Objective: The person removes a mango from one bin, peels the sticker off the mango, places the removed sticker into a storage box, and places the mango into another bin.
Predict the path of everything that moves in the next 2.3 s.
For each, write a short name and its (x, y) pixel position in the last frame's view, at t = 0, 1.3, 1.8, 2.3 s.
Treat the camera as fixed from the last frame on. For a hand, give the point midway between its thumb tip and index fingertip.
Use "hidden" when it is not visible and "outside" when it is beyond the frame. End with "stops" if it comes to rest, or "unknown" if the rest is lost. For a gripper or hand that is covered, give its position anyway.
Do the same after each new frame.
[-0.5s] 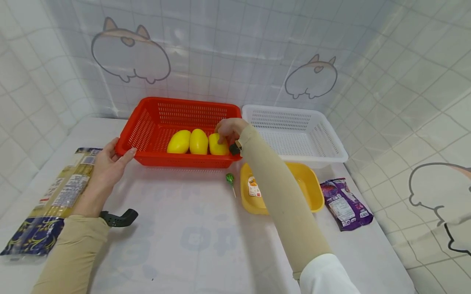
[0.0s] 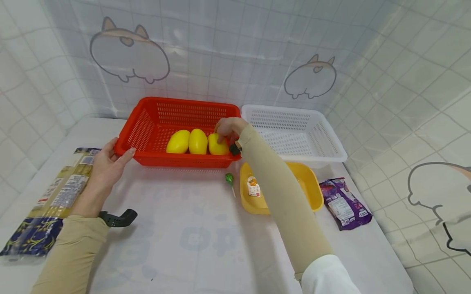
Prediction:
right hand: (208, 136) (208, 134) (207, 145) (214, 159)

